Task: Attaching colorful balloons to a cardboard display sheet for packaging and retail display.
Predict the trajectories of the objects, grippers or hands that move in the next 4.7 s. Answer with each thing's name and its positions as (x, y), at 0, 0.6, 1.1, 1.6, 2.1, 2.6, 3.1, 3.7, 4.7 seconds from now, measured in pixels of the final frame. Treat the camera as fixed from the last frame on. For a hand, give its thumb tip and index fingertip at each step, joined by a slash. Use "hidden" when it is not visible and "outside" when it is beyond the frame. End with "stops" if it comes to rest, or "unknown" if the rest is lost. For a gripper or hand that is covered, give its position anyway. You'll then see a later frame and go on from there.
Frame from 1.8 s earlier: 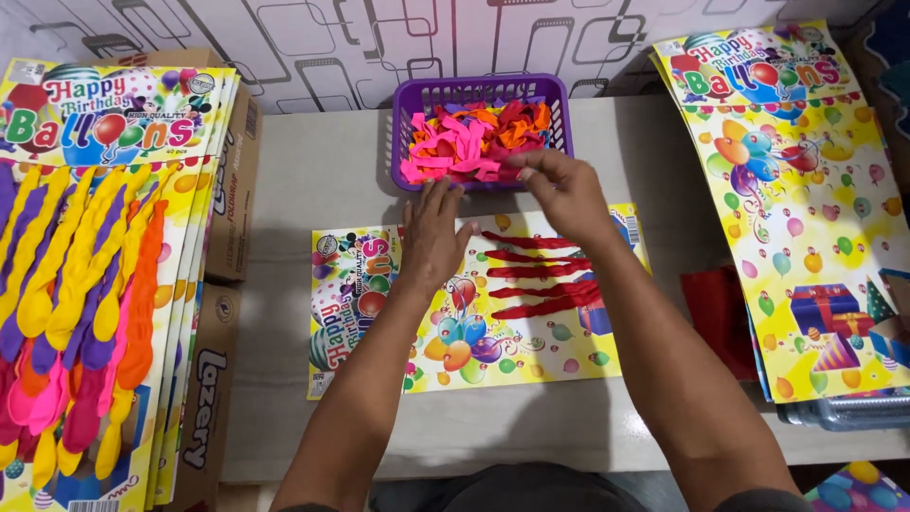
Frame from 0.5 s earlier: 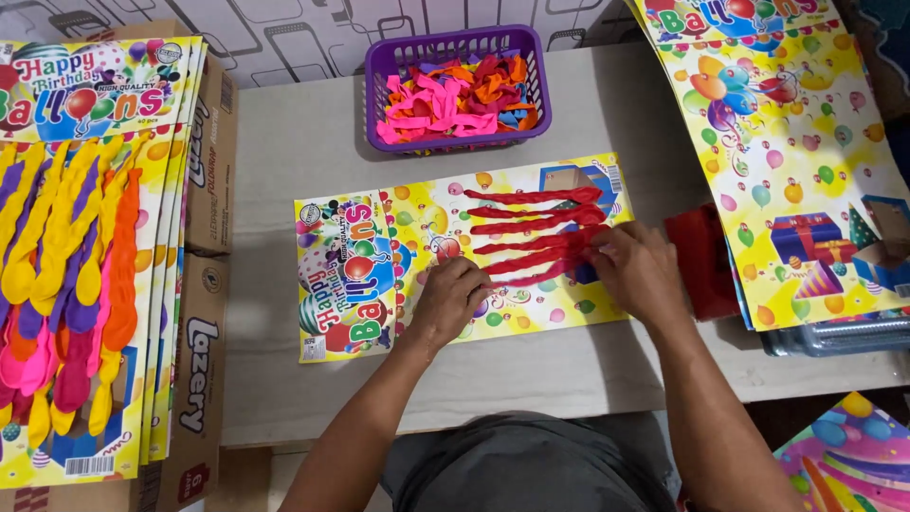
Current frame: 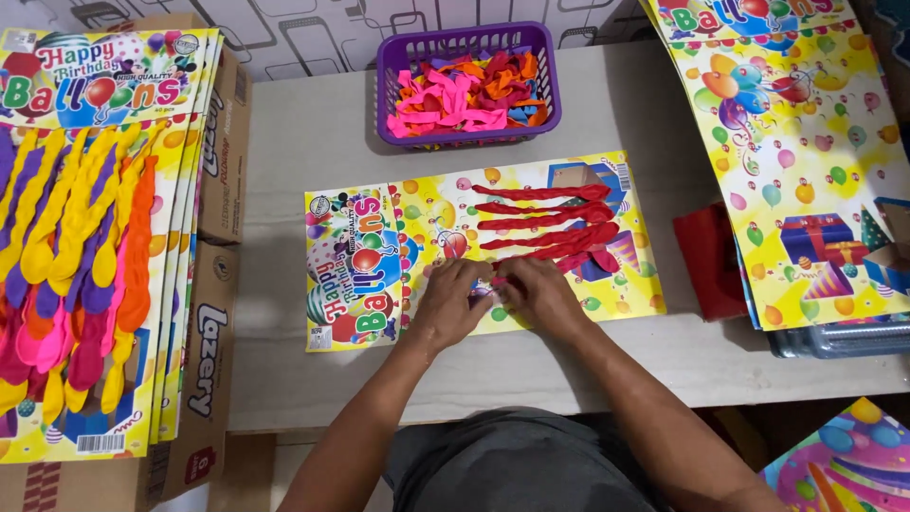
magenta balloon: (576, 262) (581, 264) (583, 264) (578, 264) (575, 278) (575, 278) (574, 279) (570, 267) (516, 282)
left hand: (491, 302)/(493, 274) (485, 335)/(496, 289) (473, 336)/(498, 304) (470, 309)/(480, 286) (468, 313)/(478, 292) (466, 312)/(475, 293) (468, 312)/(475, 292) (467, 313)/(472, 293) (479, 324)/(485, 294)
right hand: (500, 288)/(496, 271) (512, 280)/(500, 263) (508, 284)/(502, 267) (498, 288)/(491, 277) (487, 295)/(485, 291) (490, 290)/(487, 292) (489, 291)/(488, 290) (482, 287)/(484, 288) (527, 277)/(516, 271)

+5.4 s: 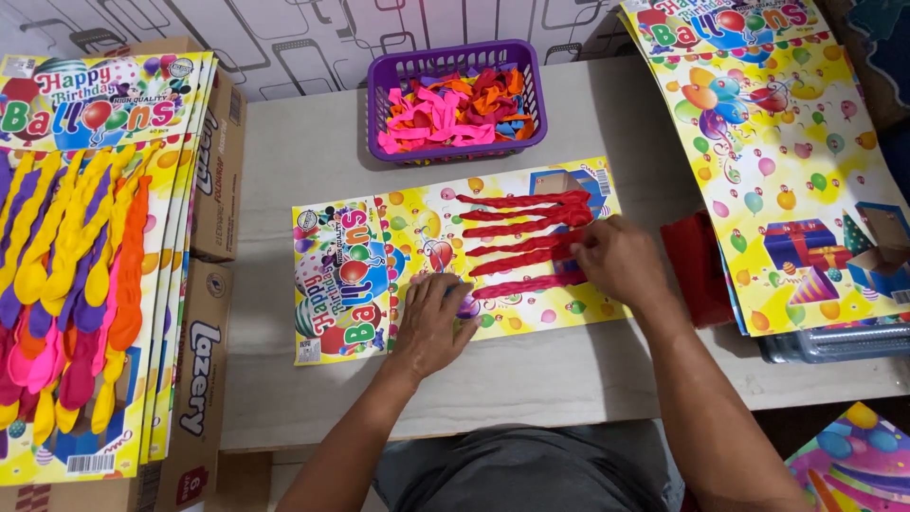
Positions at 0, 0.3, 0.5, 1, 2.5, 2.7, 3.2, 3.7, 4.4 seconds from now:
magenta balloon: hidden hidden hidden hidden (512, 230) (536, 247) (540, 310) (565, 290) (564, 287)
left hand: (478, 320)/(475, 289) (478, 302)/(474, 267) (468, 245)/(459, 215) (468, 196)/(451, 157) (470, 244)/(477, 238) (498, 287)/(508, 279) (462, 343)/(470, 302) (466, 332)/(468, 307) (460, 323)/(466, 307)
right hand: (576, 247)/(583, 241) (560, 245)/(568, 242) (542, 195)/(546, 189) (508, 127)/(497, 112) (548, 225)/(544, 208) (579, 199)/(579, 186) (511, 306)/(503, 275) (485, 347)/(480, 316) (487, 314)/(478, 301)

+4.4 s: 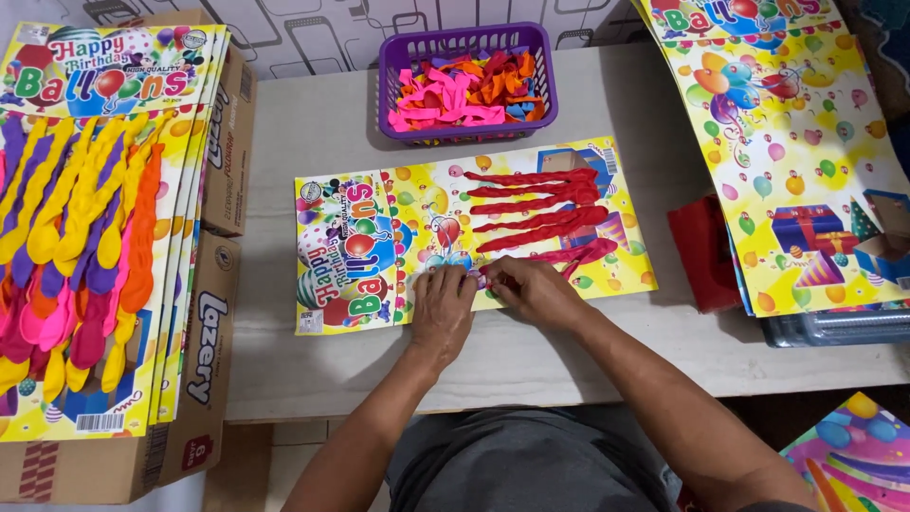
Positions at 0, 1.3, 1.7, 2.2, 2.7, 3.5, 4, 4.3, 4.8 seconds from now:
magenta balloon: (573, 266) (571, 263) (569, 262) (575, 261) (520, 275) (549, 275) (541, 275) stops
left hand: (467, 302)/(473, 286) (470, 300)/(469, 282) (469, 299)/(468, 282) (475, 303)/(483, 290) (474, 306)/(490, 291) (482, 309)/(490, 294) (484, 275)/(478, 241) (479, 266)/(469, 225) (453, 254)/(437, 217)
right hand: (495, 291)/(487, 279) (484, 288)/(485, 286) (483, 292)/(479, 281) (501, 287)/(488, 273) (543, 286)/(533, 260) (586, 240)/(595, 240) (525, 230)/(540, 191) stops

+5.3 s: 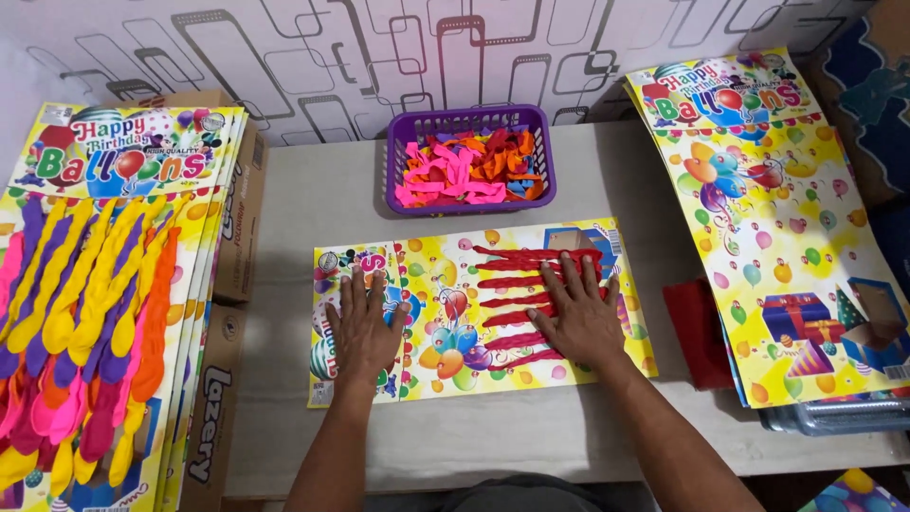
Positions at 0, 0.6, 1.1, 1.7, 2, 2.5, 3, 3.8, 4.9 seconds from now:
orange balloon: hidden hidden hidden (504, 159) (505, 166) (504, 239) (498, 256) (535, 248) (534, 254)
left hand: (405, 303)/(379, 275) (450, 286)/(434, 256) (459, 286)/(450, 255) (457, 222)/(450, 207) (492, 201)/(484, 148) (451, 246)/(453, 237) (463, 262)/(459, 252) (451, 251)/(449, 238) (452, 243)/(456, 240)
right hand: (530, 307)/(542, 266) (529, 304)/(541, 265) (570, 254)/(569, 239) (513, 170)/(506, 163) (530, 143)/(508, 157) (569, 229)/(563, 221) (518, 260)/(517, 246) (473, 260)/(467, 253) (466, 266)/(468, 259)

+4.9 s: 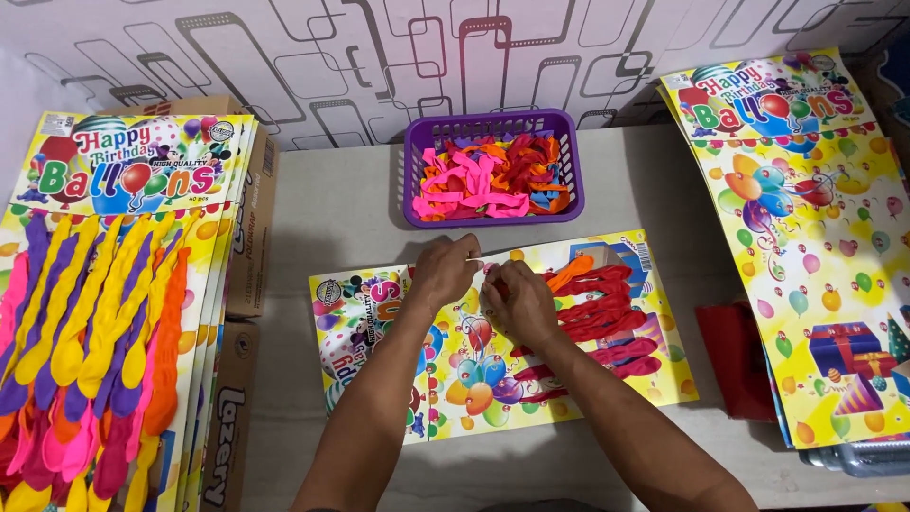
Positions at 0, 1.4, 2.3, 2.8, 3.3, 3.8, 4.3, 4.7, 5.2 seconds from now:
orange balloon: (560, 276) (563, 275) (559, 277) (559, 285) (560, 284) (520, 285) (546, 282) stops
left hand: (474, 264)/(478, 259) (477, 264)/(482, 257) (473, 262)/(477, 258) (473, 264)/(477, 262) (479, 281)/(474, 260) (479, 283)/(473, 257) (477, 283)/(470, 255) (485, 248)/(472, 238) (485, 240)/(475, 223)
right hand: (488, 287)/(490, 279) (493, 288)/(491, 282) (491, 300)/(484, 287) (486, 288)/(485, 282) (495, 295)/(488, 276) (540, 284)/(532, 275) (600, 273)/(594, 266) (576, 205)/(576, 201) (562, 179)/(561, 180)

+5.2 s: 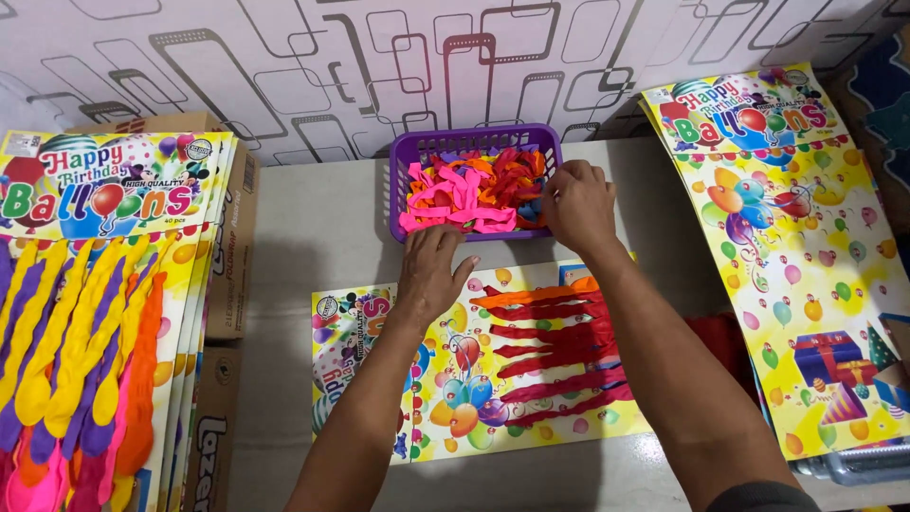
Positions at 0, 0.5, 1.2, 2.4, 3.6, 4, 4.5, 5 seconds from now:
orange balloon: (537, 196) (512, 209) (576, 244) (568, 346) (566, 344) (565, 344) (566, 343) (522, 328)
left hand: (474, 258)/(464, 241) (501, 235)/(498, 199) (454, 292)/(450, 274) (450, 284)/(456, 286) (452, 281)/(460, 282) (455, 281)/(461, 284) (456, 279)/(460, 277) (457, 281)/(456, 270)
right hand: (549, 195)/(549, 196) (522, 198)/(506, 194) (575, 249)/(570, 246) (478, 338)/(475, 333) (474, 332)/(476, 327) (471, 329)/(475, 327) (483, 335)/(476, 314) (541, 335)/(529, 315)

